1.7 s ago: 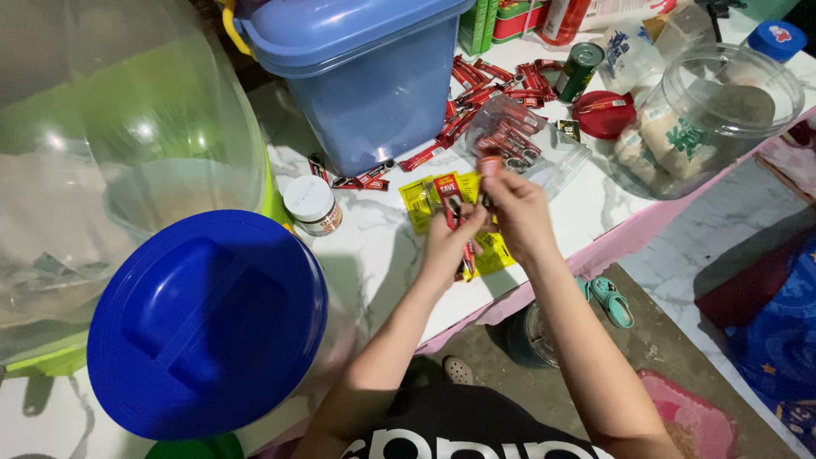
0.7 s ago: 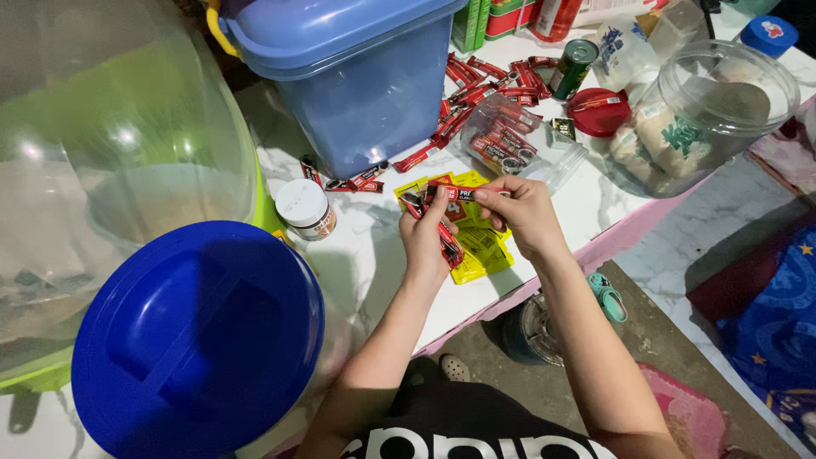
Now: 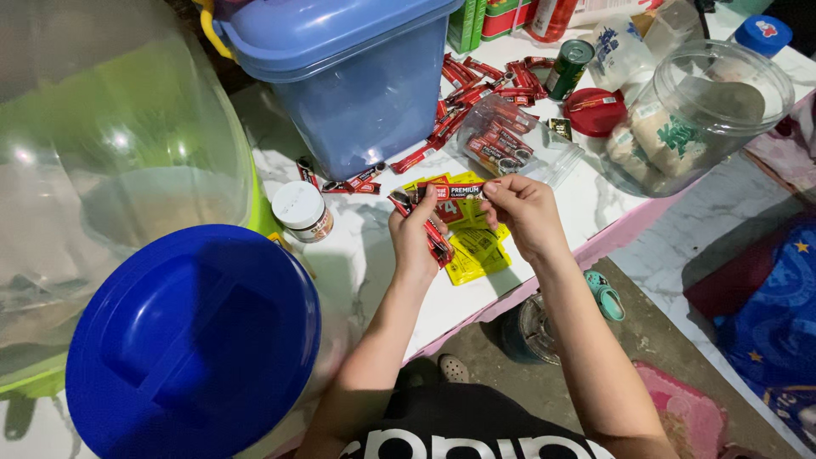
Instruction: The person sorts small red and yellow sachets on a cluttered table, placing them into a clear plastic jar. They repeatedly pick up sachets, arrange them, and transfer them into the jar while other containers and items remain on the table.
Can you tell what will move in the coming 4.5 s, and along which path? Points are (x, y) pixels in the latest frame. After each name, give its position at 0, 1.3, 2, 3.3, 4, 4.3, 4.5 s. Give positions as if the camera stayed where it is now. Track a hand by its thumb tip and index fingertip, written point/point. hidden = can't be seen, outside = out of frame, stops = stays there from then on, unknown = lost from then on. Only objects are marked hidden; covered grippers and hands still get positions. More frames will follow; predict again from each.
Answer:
red Premium coffee sachet: (458, 191) (468, 191) (469, 182) (470, 188) stops
left hand: (430, 191)/(434, 192) (434, 185)/(442, 192) (457, 193)/(458, 188) (441, 189)/(456, 182) (443, 189)/(451, 190) (445, 187)/(450, 188) (446, 188)/(453, 181)
right hand: (492, 187)/(487, 193) (507, 187)/(503, 197) (509, 182)/(504, 186) (514, 186)/(507, 188) (514, 188)/(509, 187) stops

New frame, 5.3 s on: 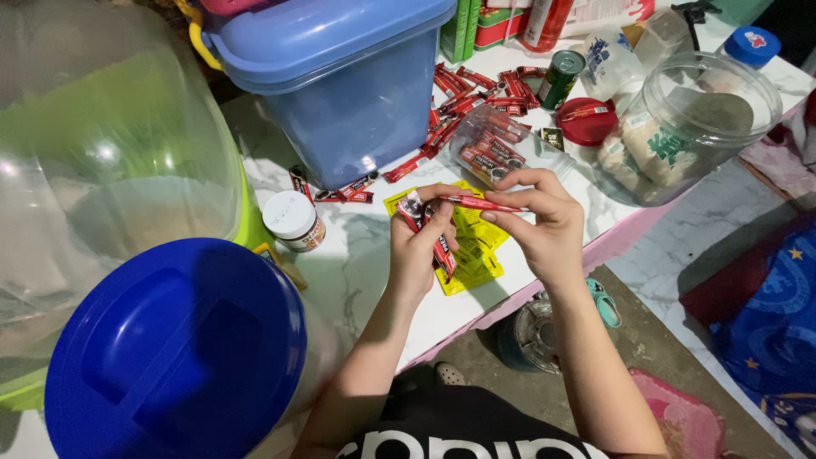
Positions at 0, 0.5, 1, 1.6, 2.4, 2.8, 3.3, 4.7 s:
red Premium coffee sachet: (479, 203) (479, 203) (488, 207) (490, 214) (476, 213) (495, 219) (537, 177) (509, 159)
left hand: (447, 203)/(456, 193) (447, 203)/(456, 191) (466, 218)/(459, 203) (467, 215)/(462, 209) (442, 200)/(450, 201) (434, 202)/(446, 199) (441, 203)/(451, 201) (454, 201)/(455, 197)
right hand: (486, 220)/(491, 197) (488, 220)/(492, 200) (495, 218)/(498, 201) (479, 225)/(484, 208) (503, 200)/(500, 203) (530, 233)/(521, 227) (568, 191)/(561, 187) (531, 178)/(528, 167)

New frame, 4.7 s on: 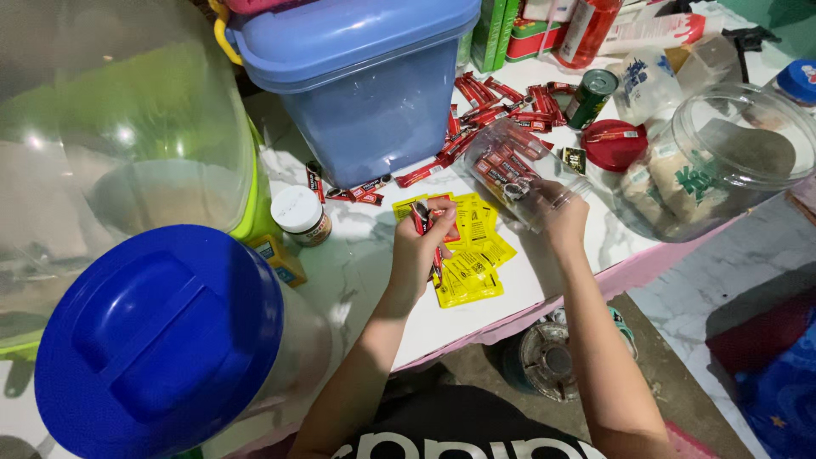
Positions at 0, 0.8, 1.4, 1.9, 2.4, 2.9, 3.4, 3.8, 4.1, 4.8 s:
right hand: (538, 196)/(537, 184) (523, 204)/(521, 195) (517, 202)/(514, 193) (501, 211)/(511, 210) (500, 208)/(509, 210) (501, 209)/(506, 200) (498, 209)/(510, 205) (499, 209)/(510, 199) (499, 208)/(511, 205) (514, 198)/(514, 200)

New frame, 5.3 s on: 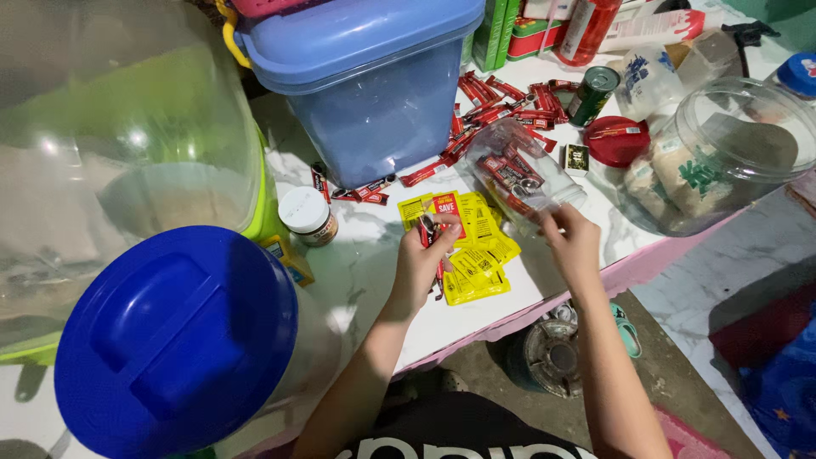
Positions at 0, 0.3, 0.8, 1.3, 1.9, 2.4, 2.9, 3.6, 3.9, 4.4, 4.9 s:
bunch of red coffee sachets: (432, 250) (443, 253) (466, 240) (537, 201) (443, 206) (437, 226) (430, 236) (434, 250) (427, 251) (437, 245) (436, 258)
red Premium coffee sachet: (520, 205) (575, 243) hidden hidden (512, 184) (507, 186) hidden hidden hidden hidden hidden
red Premium coffee sachet: hidden hidden hidden hidden hidden (462, 209) (555, 242) (524, 187) (518, 184) (511, 186) hidden
small clear plastic jar: (522, 171) (522, 171) (522, 171) (513, 172) (520, 188) (521, 187) (521, 187) (528, 189) (525, 186) (519, 192) (519, 192)
left hand: (455, 228)/(458, 224) (467, 236)/(472, 229) (490, 213)/(492, 209) (557, 209)/(548, 185) (462, 187)/(465, 185) (453, 199)/(452, 188) (439, 203)/(442, 197) (446, 218)/(449, 215) (439, 219)/(442, 216) (439, 218)/(436, 189) (442, 228)/(452, 200)
right hand: (543, 214)/(546, 217) (605, 259)/(599, 261) (547, 277)/(546, 276) (500, 216)/(495, 183) (536, 228)/(530, 200) (574, 236)/(577, 221) (576, 276)/(573, 265) (537, 194)/(534, 184) (533, 193)/(537, 178) (582, 243)/(594, 227) (493, 240)/(505, 217)

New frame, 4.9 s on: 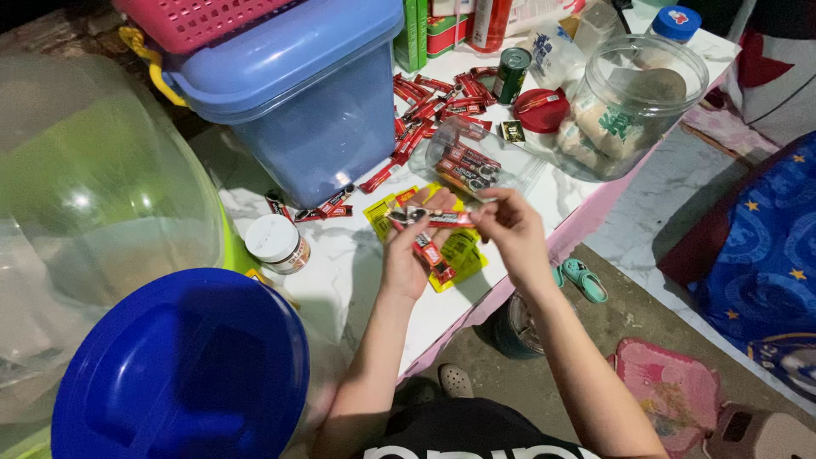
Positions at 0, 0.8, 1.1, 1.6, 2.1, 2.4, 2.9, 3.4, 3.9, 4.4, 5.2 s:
bunch of red coffee sachets: (426, 247) (453, 273) (430, 252) (438, 254) (431, 255) (437, 258) (446, 257) (461, 262) (412, 238) (414, 247) (426, 233)
red Premium coffee sachet: (444, 219) (472, 263) (431, 220) (436, 218) (447, 221) (453, 222) (463, 225) (497, 239) (555, 197) (489, 154) (482, 155)
left hand: (425, 218)/(428, 190) (466, 248)/(472, 233) (430, 218)/(435, 204) (424, 213)/(435, 198) (422, 213)/(428, 202) (427, 214)/(432, 203) (439, 215)/(445, 205) (467, 221)/(470, 215) (402, 195)/(401, 209) (409, 208)/(410, 209) (413, 199)/(418, 179)
right hand: (474, 218)/(479, 195) (453, 218)/(439, 189) (461, 221)/(470, 213) (465, 219)/(470, 230) (480, 217)/(481, 229) (485, 218)/(484, 231) (485, 231)/(478, 235) (516, 248)/(509, 250) (570, 217)/(558, 217) (503, 166)/(498, 173) (553, 196)/(542, 193)

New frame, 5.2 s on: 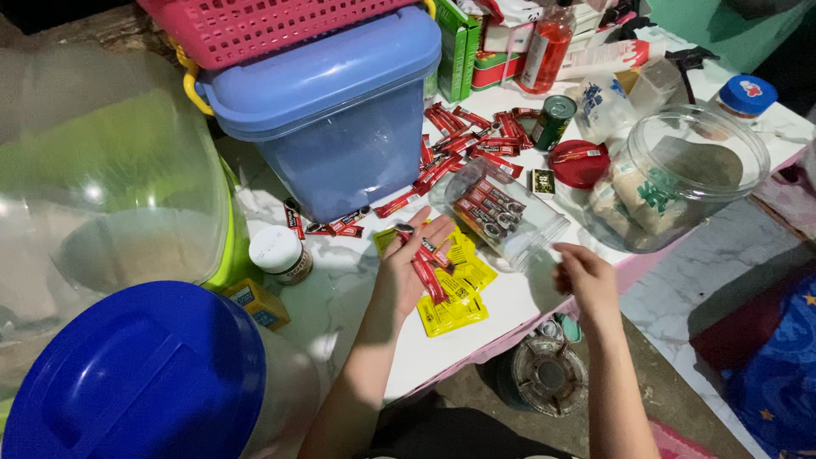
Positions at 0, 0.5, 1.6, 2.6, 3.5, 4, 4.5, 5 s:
bunch of red coffee sachets: (425, 265) (428, 297) hidden (386, 289) (412, 276) (424, 269) (436, 240) (438, 241)
red Premium coffee sachet: (428, 249) (447, 256) (469, 250) (579, 249) (518, 275) (561, 262) (513, 211) (490, 195)
small clear plastic jar: (505, 213) (505, 213) (505, 213) (505, 213) (505, 213) (505, 213) (506, 201) (495, 190)
left hand: (417, 230)/(428, 209) (415, 246)/(433, 224) (439, 255)/(445, 264) (398, 226)/(412, 223) (503, 266)/(506, 262) (432, 239)/(436, 216) (427, 229)/(420, 203) (431, 227)/(425, 204)
right hand: (567, 252)/(557, 245) (467, 269)/(466, 261) (500, 255)/(500, 251) (591, 237)/(580, 231) (546, 283)/(536, 278) (597, 289)/(585, 293) (536, 225)/(528, 233) (506, 210)/(502, 219)

